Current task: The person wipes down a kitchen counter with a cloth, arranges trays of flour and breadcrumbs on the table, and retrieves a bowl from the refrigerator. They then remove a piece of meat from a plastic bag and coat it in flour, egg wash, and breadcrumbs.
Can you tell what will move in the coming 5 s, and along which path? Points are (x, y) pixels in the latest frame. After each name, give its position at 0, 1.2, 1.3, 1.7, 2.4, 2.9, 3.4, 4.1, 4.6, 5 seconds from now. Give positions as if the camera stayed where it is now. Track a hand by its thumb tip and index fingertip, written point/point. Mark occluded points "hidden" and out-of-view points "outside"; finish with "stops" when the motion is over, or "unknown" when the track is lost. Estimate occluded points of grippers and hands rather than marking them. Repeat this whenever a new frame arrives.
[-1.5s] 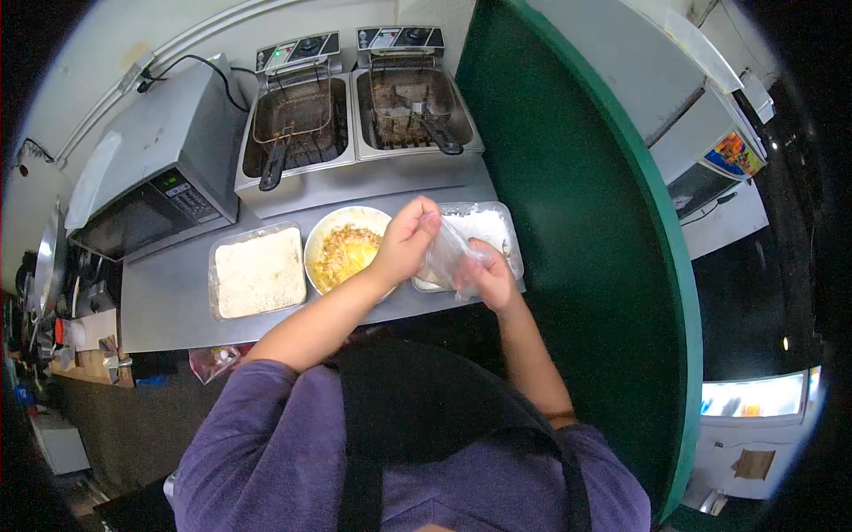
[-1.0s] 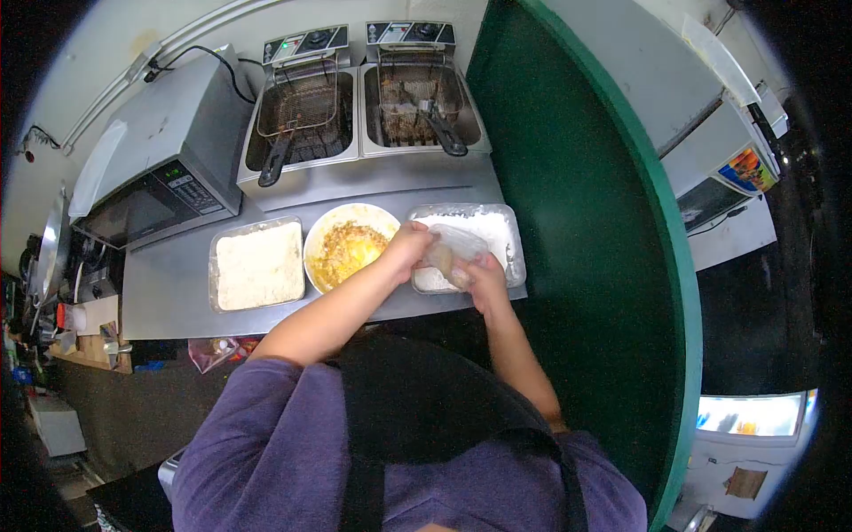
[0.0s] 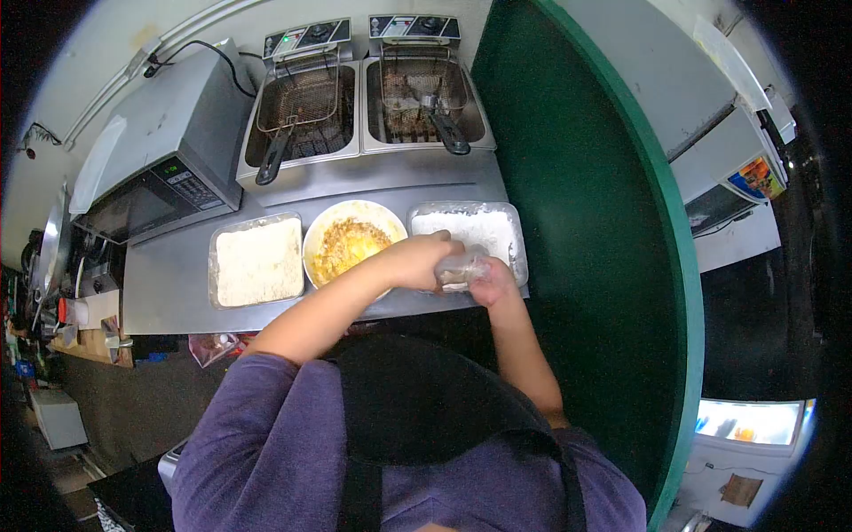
clear plastic bag: (461, 270) (468, 254) (474, 262) (386, 350) (351, 358) hidden hidden hidden hidden hidden
left hand: (442, 280)/(457, 258) (457, 255)/(459, 244) (426, 241)/(431, 225) (274, 270)/(279, 263) (300, 362)/(306, 358) (328, 355)/(324, 359) (328, 307)/(325, 296) (344, 300)/(342, 285) (436, 277)/(425, 260) (431, 252)/(428, 247)
right hand: (474, 252)/(464, 244) (462, 263)/(476, 251) (474, 268)/(484, 263) (402, 355)/(407, 344) (353, 323)/(367, 313) (351, 335)/(354, 329) (491, 308)/(497, 301) (499, 286)/(520, 276) (512, 305)/(529, 293) (515, 327)/(530, 315)

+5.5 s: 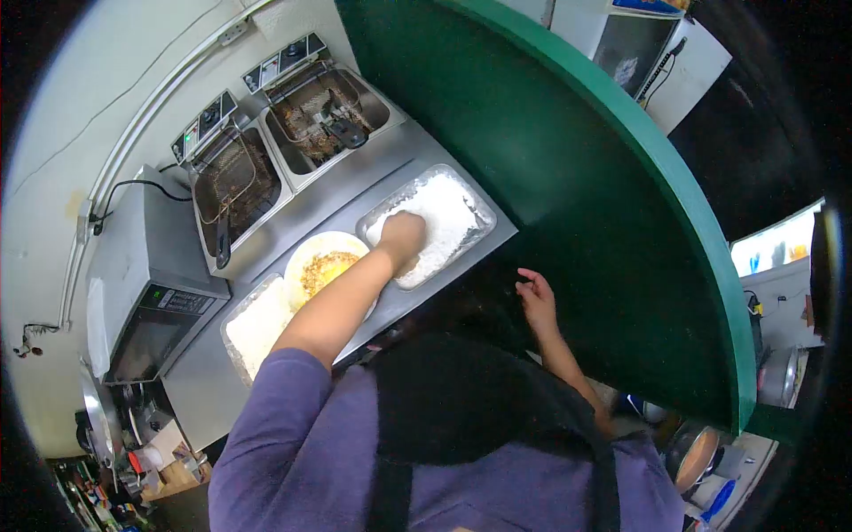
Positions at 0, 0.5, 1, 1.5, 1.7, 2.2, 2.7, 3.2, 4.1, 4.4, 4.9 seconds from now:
pale piece of raw meat: (412, 249) (415, 245) hidden hidden hidden hidden (427, 245) (325, 268) (342, 278) (347, 282) (344, 274)
left hand: (415, 237)/(412, 236) (414, 237)/(409, 234) (410, 230)/(406, 228) (400, 222)/(395, 221) (420, 223)/(416, 224) (430, 253)/(429, 254) (424, 246)/(423, 242) (319, 272)/(323, 270) (347, 286)/(341, 287) (337, 283)/(337, 281) (342, 285)/(335, 280)
right hand: (517, 284)/(519, 269) (518, 290)/(519, 278) (519, 289)/(520, 278) (521, 290)/(520, 280) (521, 292)/(519, 282) (529, 294)/(528, 284) (520, 290)/(519, 280) (495, 277)/(491, 271) (480, 285)/(477, 278) stops

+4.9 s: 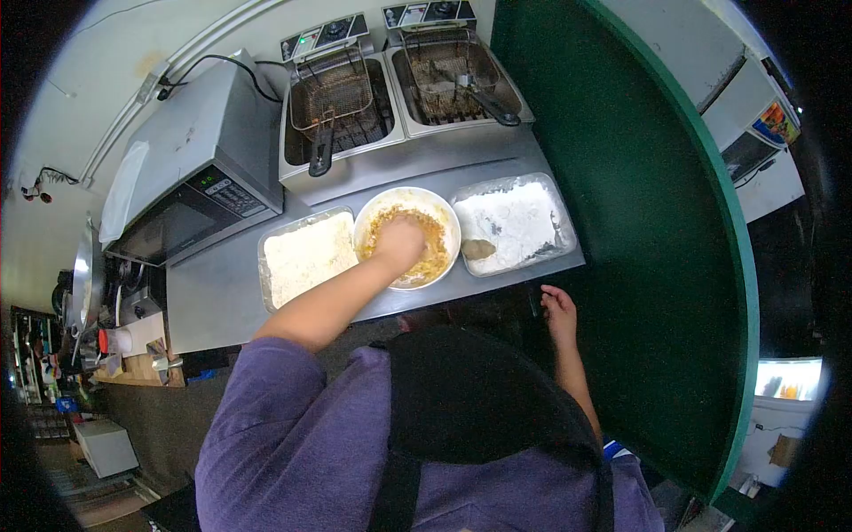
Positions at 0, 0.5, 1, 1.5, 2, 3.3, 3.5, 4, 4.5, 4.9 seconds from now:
left hand: (418, 244)/(412, 238) (418, 226)/(417, 224) (417, 229)/(413, 224) (426, 243)/(430, 237) (441, 244)/(434, 236) (421, 247)/(419, 244) (425, 252)/(424, 252) (416, 228)/(415, 225) (429, 241)/(426, 233) (403, 233)/(400, 223)
right hand: (544, 296)/(543, 287) (553, 296)/(552, 288) (556, 292)/(553, 284) (558, 294)/(557, 285) (558, 282)/(557, 275) (562, 253)/(559, 249) (563, 253)/(560, 250) (561, 251)/(558, 247) (561, 252)/(557, 247) (549, 246)/(545, 242)

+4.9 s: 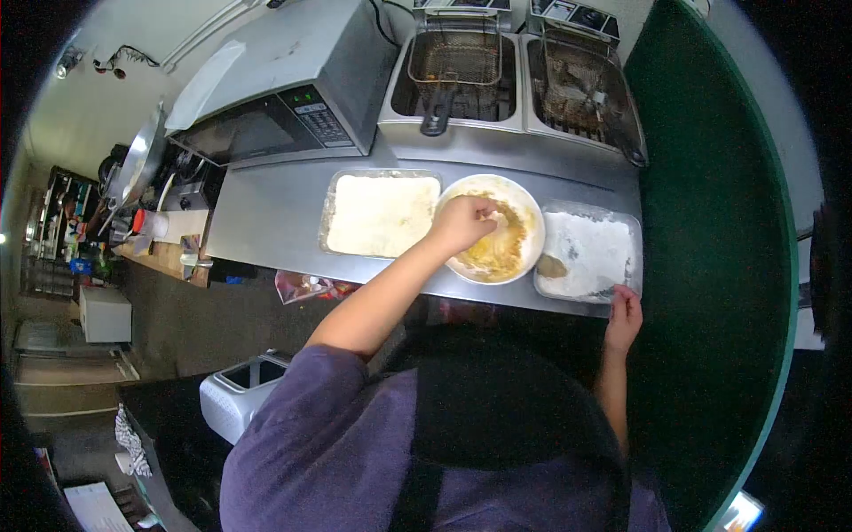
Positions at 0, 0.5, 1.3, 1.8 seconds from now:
pale piece of raw meat: (498, 222) (363, 208) (359, 206) (356, 212)
left hand: (491, 224)/(490, 213) (344, 221)/(357, 216) (325, 219)/(328, 189) (328, 220)/(325, 188)
right hand: (618, 293)/(615, 288) (405, 244)/(404, 230) (367, 211)/(380, 192) (359, 211)/(359, 208)

